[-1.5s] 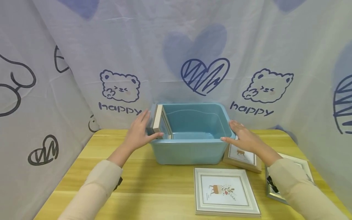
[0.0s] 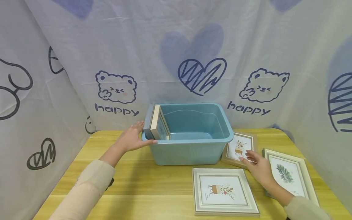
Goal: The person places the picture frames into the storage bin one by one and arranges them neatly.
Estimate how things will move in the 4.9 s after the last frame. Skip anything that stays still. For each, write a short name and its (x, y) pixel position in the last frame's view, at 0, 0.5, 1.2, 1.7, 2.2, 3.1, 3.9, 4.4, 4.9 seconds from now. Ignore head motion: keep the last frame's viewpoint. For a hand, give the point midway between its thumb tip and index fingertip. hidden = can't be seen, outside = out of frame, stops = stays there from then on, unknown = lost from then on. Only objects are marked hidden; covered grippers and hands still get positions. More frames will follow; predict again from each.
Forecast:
white picture frame with deer print: (224, 191) (224, 191) (224, 191) (223, 190) (223, 189) (229, 183) (239, 177) (252, 172) (266, 160)
right hand: (239, 151) (239, 166) (239, 177) (238, 178) (237, 174) (243, 162) (245, 150) (248, 144) (258, 132)

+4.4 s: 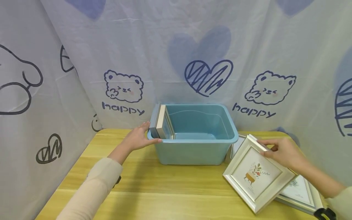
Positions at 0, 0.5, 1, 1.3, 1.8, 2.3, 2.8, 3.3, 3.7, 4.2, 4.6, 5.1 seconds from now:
white picture frame with deer print: (257, 173) (272, 160) (278, 141) (274, 135) (263, 122) (240, 112) (220, 103) (213, 103) (206, 107) (198, 124) (195, 129) (188, 131)
right hand: (254, 145) (263, 134) (271, 112) (267, 104) (255, 90) (232, 82) (212, 78) (203, 77) (199, 85) (192, 108) (188, 119) (182, 121)

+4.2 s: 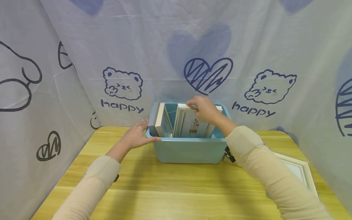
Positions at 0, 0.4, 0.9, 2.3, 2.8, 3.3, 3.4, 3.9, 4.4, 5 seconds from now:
white picture frame with deer print: (196, 123) (194, 128) (187, 130) (186, 127) (179, 125) (174, 122) (172, 122) (168, 122) stops
right hand: (191, 107) (186, 117) (181, 120) (171, 121) (168, 123) (165, 123) (164, 122) (161, 124) (161, 123) (164, 120)

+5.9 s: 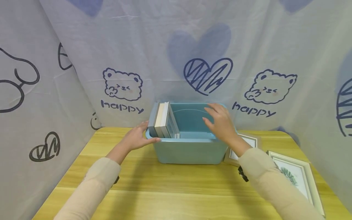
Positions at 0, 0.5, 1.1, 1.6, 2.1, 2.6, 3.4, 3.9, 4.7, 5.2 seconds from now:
blue-sided picture frame with green leaf print: (292, 180) (292, 180) (292, 180) (292, 180) (292, 180) (292, 180) (291, 180) (293, 184) (294, 186) (295, 191)
right hand: (201, 113) (217, 116) (236, 119) (248, 130) (257, 140) (260, 147) (263, 153) (262, 156) (263, 159) (261, 163)

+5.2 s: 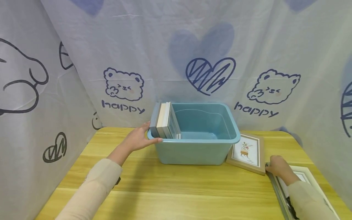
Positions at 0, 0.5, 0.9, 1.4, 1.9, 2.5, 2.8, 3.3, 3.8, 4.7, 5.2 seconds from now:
blue-sided picture frame with green leaf print: (300, 193) (301, 194) (302, 187) (303, 171) (300, 163) (303, 164) (305, 165) (307, 166) (318, 170) (298, 150) (295, 137)
right hand: (264, 164) (264, 162) (268, 156) (277, 141) (278, 137) (283, 142) (289, 146) (297, 151) (315, 150) (309, 132) (305, 119)

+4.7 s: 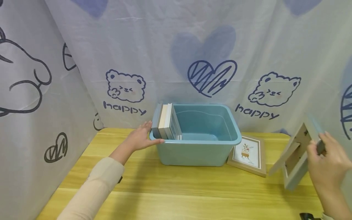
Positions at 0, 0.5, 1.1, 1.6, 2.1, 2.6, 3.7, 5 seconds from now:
blue-sided picture frame with green leaf print: (301, 152) (298, 138) (293, 122) (285, 111) (268, 103) (246, 99) (213, 99) (193, 121)
right hand: (311, 134) (308, 121) (304, 105) (294, 90) (273, 84) (250, 79) (216, 87) (191, 112)

